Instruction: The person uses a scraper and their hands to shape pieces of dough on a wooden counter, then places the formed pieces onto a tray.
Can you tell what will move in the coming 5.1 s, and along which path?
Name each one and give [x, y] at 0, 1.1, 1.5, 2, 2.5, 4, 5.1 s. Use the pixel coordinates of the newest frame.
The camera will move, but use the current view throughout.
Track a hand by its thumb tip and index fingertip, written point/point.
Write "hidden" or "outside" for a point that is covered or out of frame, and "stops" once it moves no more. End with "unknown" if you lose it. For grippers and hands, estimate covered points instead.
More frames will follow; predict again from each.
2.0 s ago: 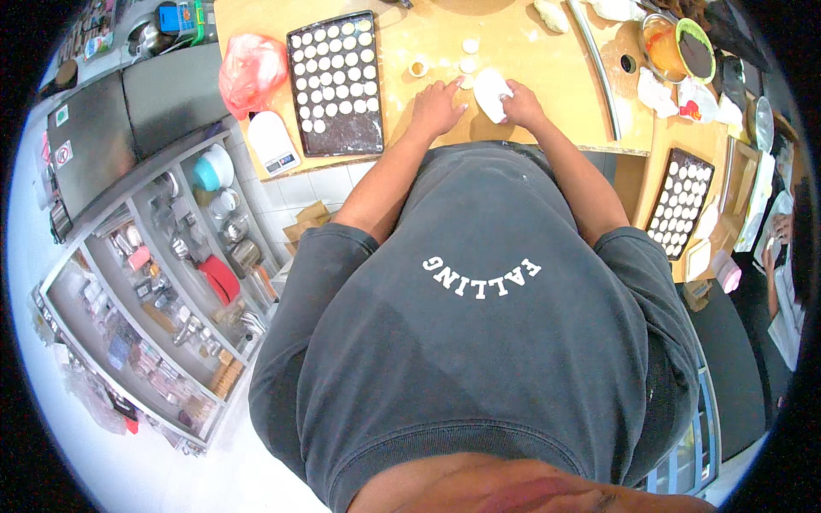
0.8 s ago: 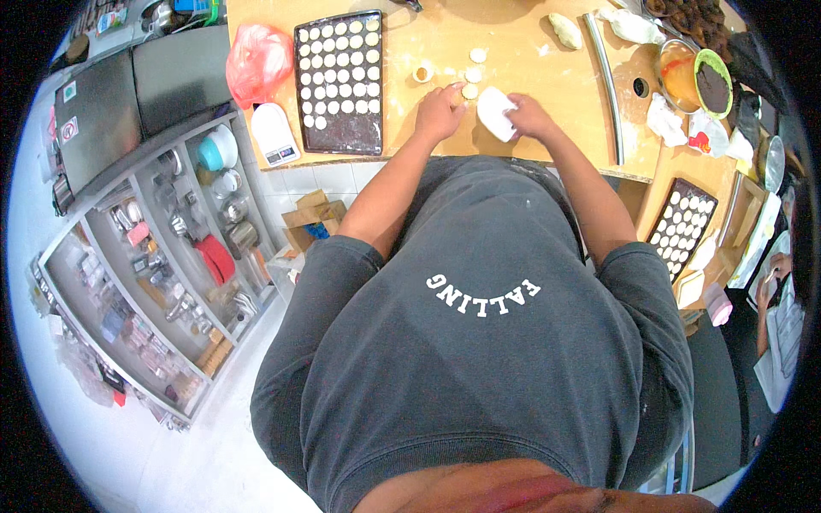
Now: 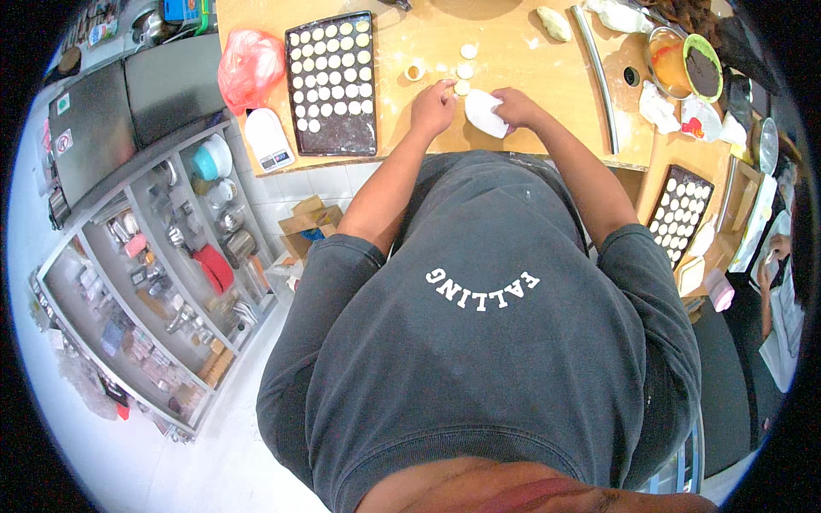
left hand: [455, 98]/[453, 84] [457, 111]/[463, 93] [458, 110]/[462, 92] [458, 111]/[459, 92] [458, 112]/[459, 92] [464, 113]/[458, 91] [453, 104]/[438, 91]

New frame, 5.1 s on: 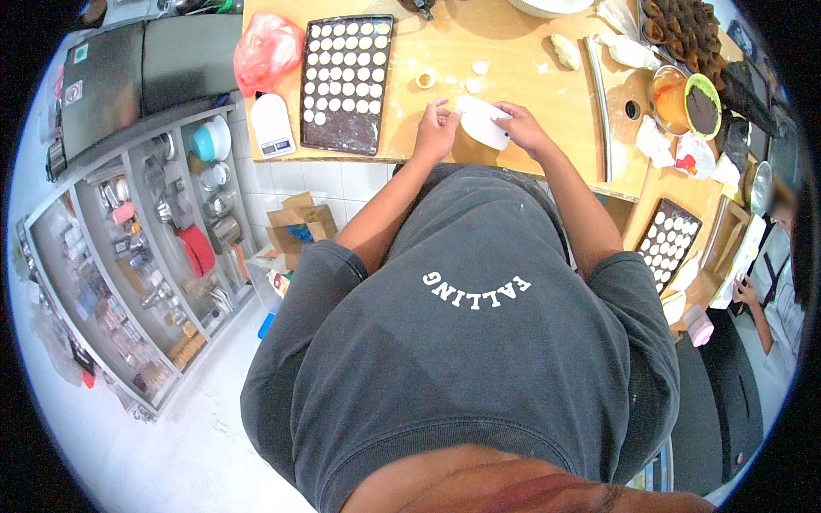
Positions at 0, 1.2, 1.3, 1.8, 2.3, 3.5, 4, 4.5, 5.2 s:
white plastic dough scraper: [485, 124] [415, 111] [416, 123] [416, 123] [416, 123] [416, 123] [416, 123] [416, 123] [431, 117]
round dough piece: [463, 104] [320, 129] [321, 129] [327, 125] [348, 122] [341, 118] [340, 117] stops
left hand: [459, 115]/[446, 101] [328, 130]/[331, 127] [328, 129]/[331, 126] [325, 128]/[329, 101] [326, 130]/[324, 108] [306, 142]/[310, 128] [303, 145]/[305, 132] [306, 146]/[309, 132] [325, 136]/[326, 121]
right hand: [492, 120]/[485, 113] [419, 110]/[438, 98] [385, 110]/[399, 98] [341, 119]/[343, 121] [354, 119]/[360, 121] [348, 127]/[356, 112] [343, 122]/[358, 120] [352, 124]/[365, 119] [431, 134]/[457, 117]

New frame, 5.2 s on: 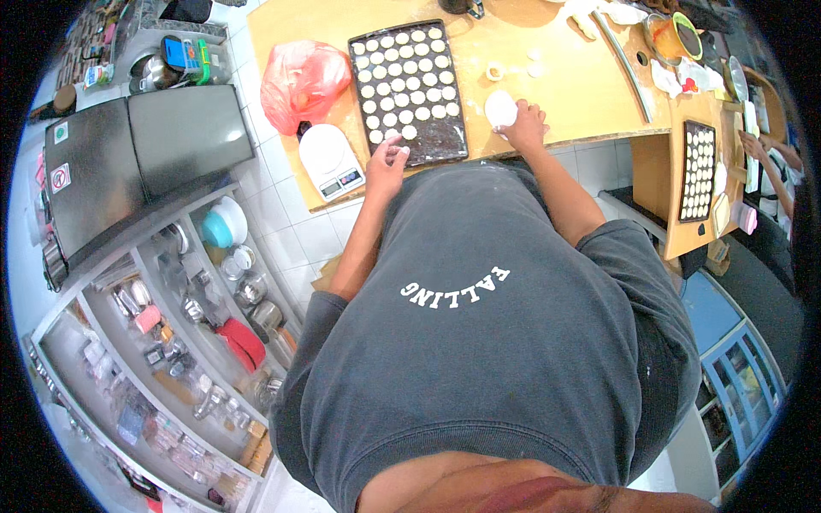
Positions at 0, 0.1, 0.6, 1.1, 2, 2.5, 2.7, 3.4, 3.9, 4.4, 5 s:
white plastic dough scraper: [500, 110] [506, 114] [564, 102] [562, 102] [564, 100] [567, 100] [567, 99] [568, 97] [569, 97] [568, 85] [556, 68]
left hand: [407, 151]/[399, 137] [420, 149]/[412, 136] [516, 123]/[503, 111] [537, 112]/[524, 104] [551, 114]/[544, 91] [566, 121]/[548, 92] [564, 119]/[547, 90] [570, 125]/[559, 84] [567, 123]/[556, 86] [564, 113]/[562, 93] [540, 84]/[534, 79]
right hand: [502, 129]/[519, 106] [512, 123]/[526, 107] [571, 103]/[573, 96] [573, 95]/[571, 92] [573, 100]/[572, 83] [574, 102]/[571, 82] [575, 101]/[572, 82] [574, 103]/[570, 81] [582, 109]/[579, 87] stops

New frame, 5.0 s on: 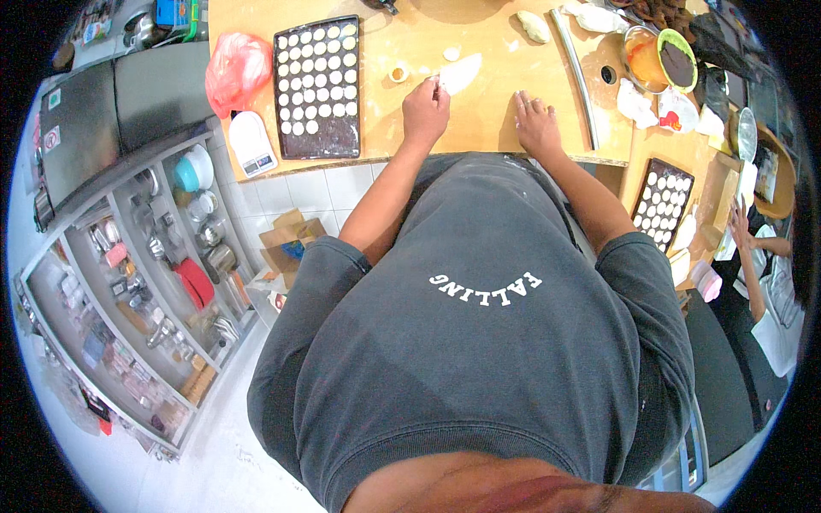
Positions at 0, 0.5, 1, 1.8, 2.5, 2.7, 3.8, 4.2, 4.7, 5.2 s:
white plastic dough scraper: [459, 74] [450, 91] [424, 93] [470, 113] [465, 103] stops
left hand: [443, 90]/[441, 83] [430, 106]/[428, 98] [405, 110]/[406, 102] [437, 114]/[434, 84] [438, 103]/[443, 73] [437, 102]/[443, 72] [428, 104]/[445, 82] stops
right hand: [520, 118]/[519, 94] [511, 114]/[518, 88] [510, 84]/[531, 74] [479, 111]/[478, 111] [476, 96]/[480, 95] [475, 97]/[479, 93] [473, 90]/[476, 89] stops

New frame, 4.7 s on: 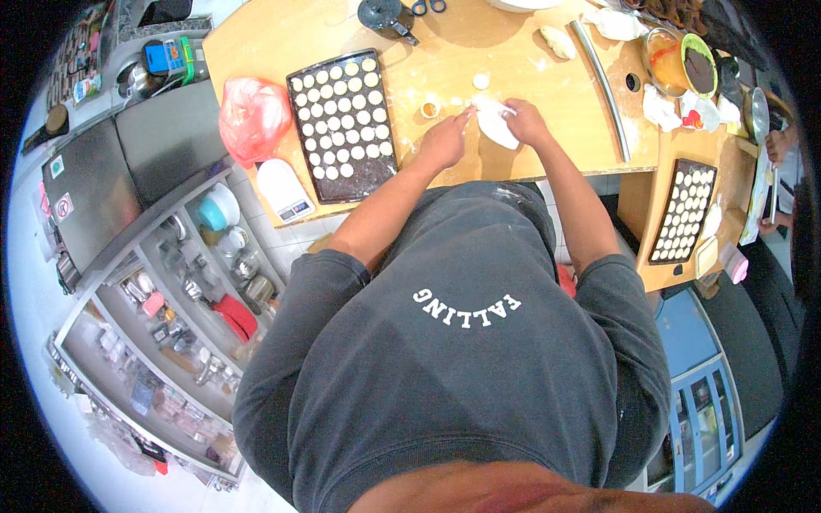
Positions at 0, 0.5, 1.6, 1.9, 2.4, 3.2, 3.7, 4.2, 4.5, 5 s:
white plastic dough scraper: [496, 124] [493, 125] [486, 137] [485, 161] [470, 183] [443, 204] [419, 190] [419, 191] [419, 193] [414, 197]
round dough piece: [481, 101] [480, 102] [466, 115] [470, 145] [434, 182] [355, 188] [360, 176] [354, 172] stops
left hand: [460, 134]/[472, 108] [460, 133]/[471, 105] [471, 119]/[458, 98] [479, 145]/[469, 127] [433, 171]/[431, 158] [362, 180]/[361, 171] [365, 164]/[369, 139] [364, 162]/[368, 141] [366, 161]/[371, 142] [368, 169]/[366, 144]
right hand: [501, 113]/[501, 109] [500, 112]/[500, 109] [488, 122]/[483, 118] [491, 148]/[489, 141] [478, 177]/[477, 169] [450, 198]/[451, 193] [427, 183]/[429, 179] [426, 187]/[428, 184] [427, 189]/[428, 185] [422, 191]/[423, 189]

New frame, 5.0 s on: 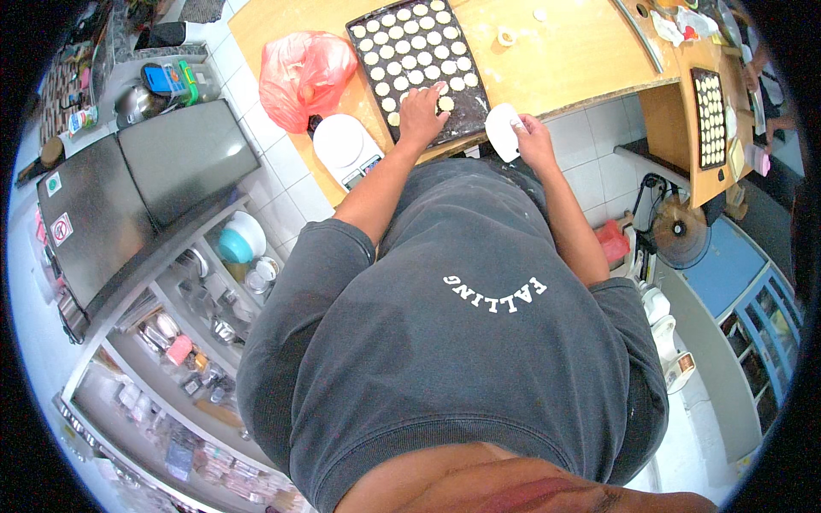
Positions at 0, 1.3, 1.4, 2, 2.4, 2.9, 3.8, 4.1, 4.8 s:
white plastic dough scraper: [503, 132] [547, 66] [550, 56] [557, 40] [556, 35] [553, 28] [553, 28] [552, 28] [553, 35]
round dough piece: [445, 104] [450, 102] [469, 91] [531, 44] hidden hidden hidden hidden hidden
left hand: [446, 114]/[443, 84] [457, 96]/[447, 80] [478, 88]/[469, 73] [538, 48]/[526, 36] [531, 37]/[522, 16] [534, 35]/[527, 22] [536, 41]/[530, 26] stops
right hand: [512, 123]/[509, 124] [555, 70]/[559, 59] [557, 58]/[563, 44] [564, 35]/[561, 15] [564, 29]/[557, 9] [562, 24]/[555, 7] [558, 21]/[547, 6] [556, 19]/[544, 6] [554, 23]/[542, 11]

